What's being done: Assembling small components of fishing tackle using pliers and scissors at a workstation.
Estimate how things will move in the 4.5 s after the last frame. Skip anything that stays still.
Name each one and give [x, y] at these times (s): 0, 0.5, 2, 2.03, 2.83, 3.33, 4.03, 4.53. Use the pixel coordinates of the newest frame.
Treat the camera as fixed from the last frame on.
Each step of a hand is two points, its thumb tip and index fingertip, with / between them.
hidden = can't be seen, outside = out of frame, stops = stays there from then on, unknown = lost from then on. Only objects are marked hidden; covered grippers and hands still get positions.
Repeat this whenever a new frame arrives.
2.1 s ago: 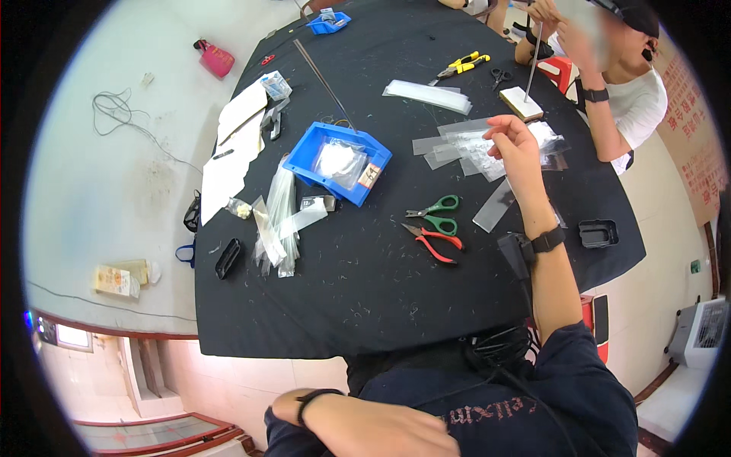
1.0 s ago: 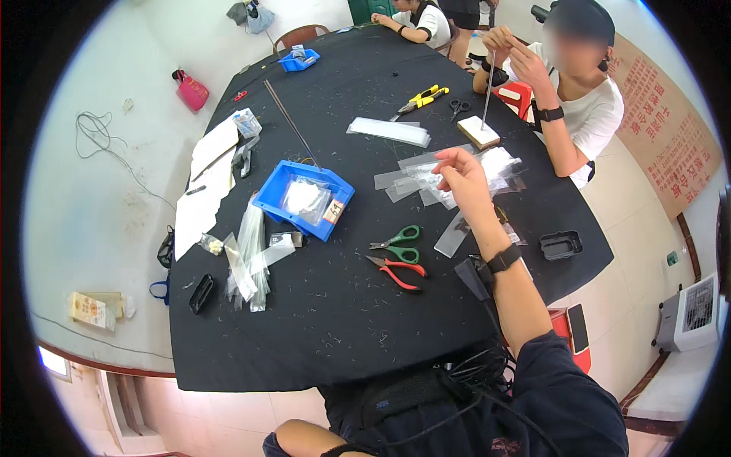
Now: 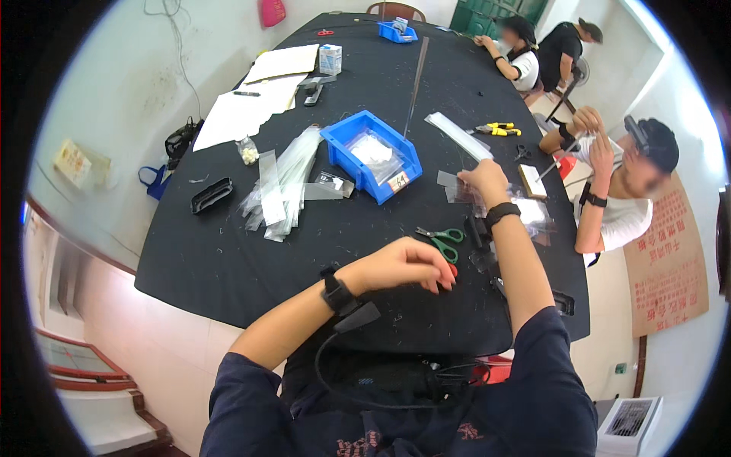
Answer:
thin fishing line with small metal fitting: hidden hidden [394, 215] [400, 216] [400, 228] [400, 235] [407, 229] [410, 240]
left hand: [440, 276]/[447, 281] [400, 225]/[417, 229] [375, 211]/[397, 210] [375, 210]/[397, 210] [358, 203]/[369, 203] [374, 201]/[382, 206] [375, 202]/[384, 208] [387, 210]/[394, 219]
right hand: [460, 176]/[475, 175] [469, 162]/[476, 169] [417, 224]/[409, 224] [419, 223]/[410, 221] [397, 253]/[407, 235] [406, 254]/[412, 243] [413, 235]/[420, 230] [419, 248]/[422, 244]

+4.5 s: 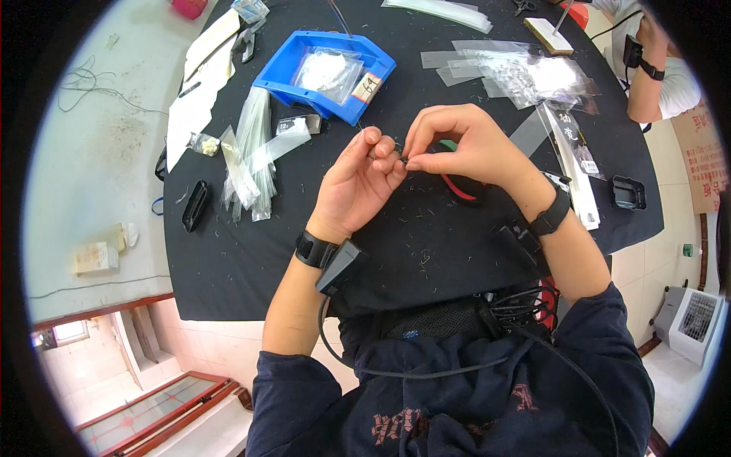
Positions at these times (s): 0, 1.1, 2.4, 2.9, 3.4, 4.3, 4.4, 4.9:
thin fishing line with small metal fitting: [402, 159] [388, 152] [397, 155] [394, 157] [399, 152] [405, 156] [405, 158] [401, 152]
left hand: [357, 133]/[369, 140] [346, 128]/[353, 132] [344, 128]/[351, 134] [357, 132]/[365, 137] [355, 131]/[372, 131] [397, 162]/[401, 165] [400, 163]/[402, 166] [394, 152]/[400, 155]
right hand: [418, 166]/[422, 158] [409, 192]/[421, 171] [407, 155]/[407, 145] [412, 164]/[410, 151] [414, 156]/[416, 147] stops

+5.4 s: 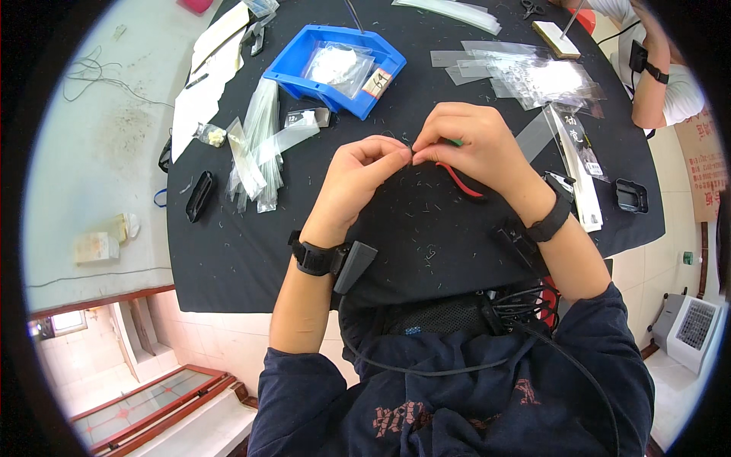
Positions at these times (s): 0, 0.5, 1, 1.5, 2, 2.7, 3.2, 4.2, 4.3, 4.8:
thin fishing line with small metal fitting: [411, 153] [416, 161] [419, 157] [418, 156] [424, 155] [423, 135] [439, 121] [419, 151] [418, 151] [413, 143]
left hand: [404, 152]/[410, 155] [408, 159]/[414, 163] [411, 161]/[416, 168] [409, 157]/[418, 161] [413, 169]/[412, 128] [388, 158]/[386, 120] [358, 181]/[395, 186] [407, 160]/[406, 154] [406, 160]/[406, 155] [404, 150]/[403, 149]
right hand: [424, 158]/[429, 145] [426, 161]/[434, 148] [430, 155]/[426, 142] [427, 153]/[429, 146] [429, 150]/[431, 143] [440, 125]/[442, 120] [463, 89]/[463, 90] [423, 146]/[427, 149] [423, 147]/[426, 149] [430, 131]/[429, 121]

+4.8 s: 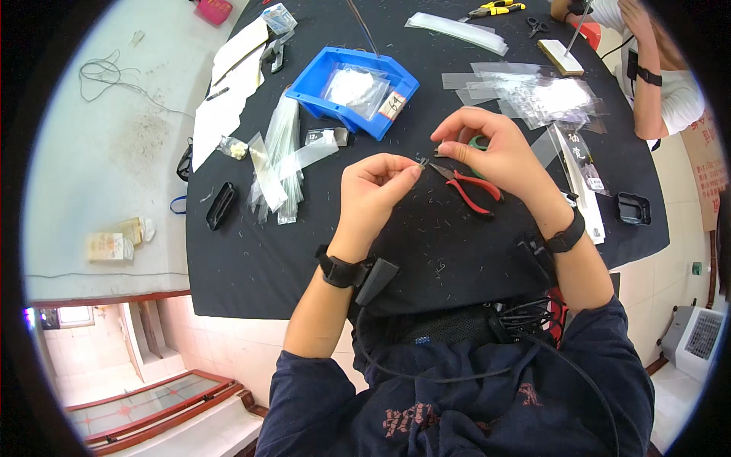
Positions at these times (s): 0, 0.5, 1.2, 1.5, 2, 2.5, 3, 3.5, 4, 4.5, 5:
left hand: [417, 169]/[416, 168] [415, 169]/[417, 172] [425, 177]/[430, 184] [424, 178]/[428, 185] [417, 176]/[415, 184] [420, 174]/[417, 183] [416, 171]/[415, 180] [403, 164]/[411, 171] [412, 168]/[419, 177] [415, 170]/[422, 179] [418, 172]/[425, 180]
right hand: [441, 152]/[440, 143] [435, 169]/[437, 159] [442, 166]/[443, 162] [441, 166]/[442, 164] [434, 169]/[433, 161] [434, 172]/[436, 162] [433, 161]/[437, 157] stops

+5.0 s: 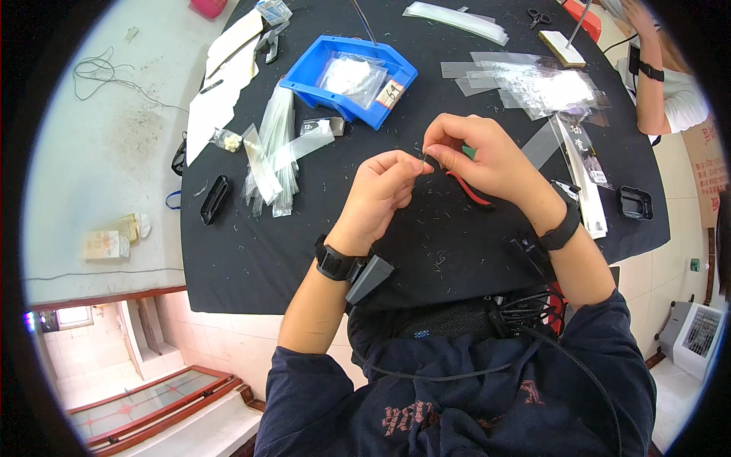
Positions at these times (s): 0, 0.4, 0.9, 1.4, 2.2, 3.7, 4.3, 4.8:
right hand: [435, 152]/[437, 148] [436, 153]/[437, 153] [436, 150]/[442, 147] [432, 154]/[437, 152] [434, 162]/[438, 159] [438, 156]/[441, 156] [434, 158]/[436, 157] [446, 133]/[454, 128]

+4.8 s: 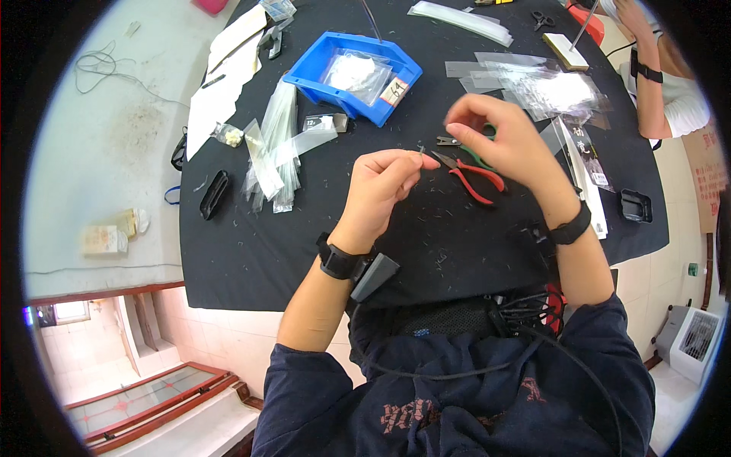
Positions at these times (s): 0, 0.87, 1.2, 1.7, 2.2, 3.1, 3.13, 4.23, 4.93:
red-handled pliers: [468, 175] [459, 165] [473, 111] [463, 125] [448, 145] [450, 149] [450, 149] [464, 169] [465, 174]
thin fishing line with small metal fitting: [423, 151] [408, 144] [405, 142] [400, 139] [405, 140] [410, 144] [410, 144] [419, 152] [420, 154]
left hand: [415, 157]/[431, 165] [406, 152]/[414, 151] [404, 156]/[410, 152] [401, 146]/[413, 147] [405, 149]/[416, 148] [409, 152]/[420, 152] [409, 152]/[420, 152] [416, 163]/[423, 165] [417, 166]/[424, 167]
right hand: [451, 131]/[459, 127] [476, 178]/[487, 170] [499, 97]/[491, 124] [474, 158]/[489, 151] [465, 170]/[483, 161] [467, 168]/[484, 157] [466, 167]/[483, 157] [470, 165]/[492, 174] [473, 170]/[476, 182]

